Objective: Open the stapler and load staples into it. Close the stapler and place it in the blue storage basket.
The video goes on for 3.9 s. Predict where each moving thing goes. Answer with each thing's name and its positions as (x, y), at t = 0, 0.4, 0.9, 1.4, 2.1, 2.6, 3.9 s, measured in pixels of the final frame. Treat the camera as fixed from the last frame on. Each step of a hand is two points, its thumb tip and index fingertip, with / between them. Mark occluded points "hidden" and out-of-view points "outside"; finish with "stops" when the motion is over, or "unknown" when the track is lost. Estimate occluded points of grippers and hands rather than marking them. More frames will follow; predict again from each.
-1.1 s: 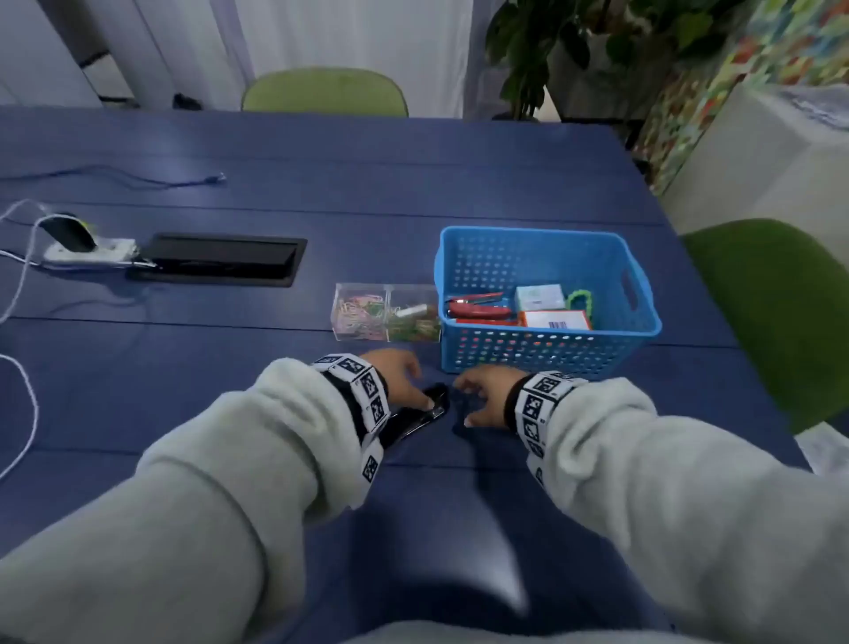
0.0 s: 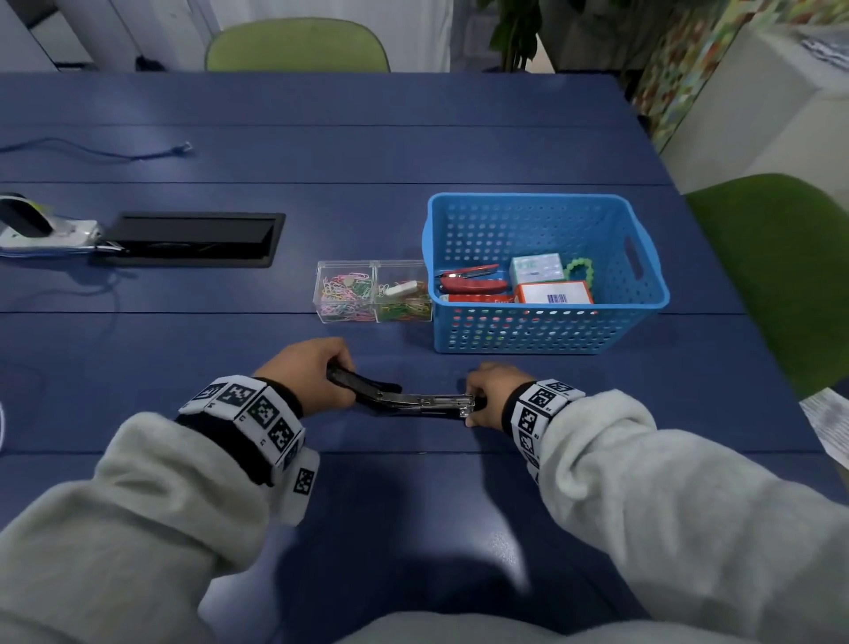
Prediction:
black stapler: (405, 402) (404, 404) (423, 404) (427, 403) (419, 405) (419, 407) (420, 388)
silver strip of staples: hidden hidden hidden (519, 411) (451, 399) (451, 399) (463, 389)
left hand: (348, 394)/(350, 379) (352, 419)/(350, 388) (389, 419)/(422, 387) (393, 418)/(424, 388) (393, 411)/(428, 386) (393, 411)/(428, 386) (370, 383)/(372, 356)
right hand: (464, 420)/(470, 395) (465, 421)/(469, 395) (478, 413)/(478, 384) (526, 422)/(531, 416) (456, 401)/(452, 400) (454, 402)/(450, 400) (470, 400)/(476, 392)

